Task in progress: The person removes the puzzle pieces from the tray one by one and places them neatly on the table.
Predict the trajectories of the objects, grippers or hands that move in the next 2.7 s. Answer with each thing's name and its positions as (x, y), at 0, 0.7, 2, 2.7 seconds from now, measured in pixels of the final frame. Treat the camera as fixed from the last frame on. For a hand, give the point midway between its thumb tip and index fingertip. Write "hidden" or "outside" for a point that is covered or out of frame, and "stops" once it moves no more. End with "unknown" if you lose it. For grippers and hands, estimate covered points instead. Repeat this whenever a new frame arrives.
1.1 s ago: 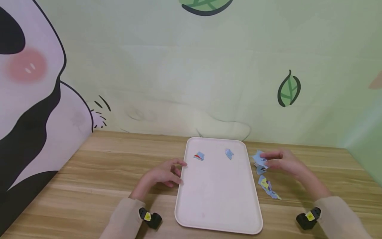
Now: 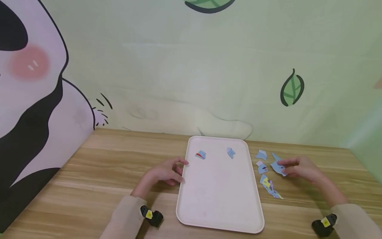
right hand: (270, 164) (274, 166) (274, 165) (251, 149)

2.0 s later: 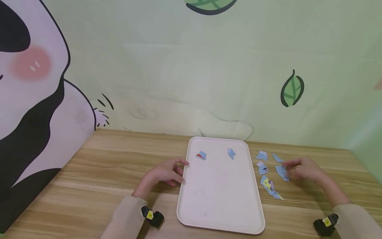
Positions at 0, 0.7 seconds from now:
right hand: (274, 165) (252, 149)

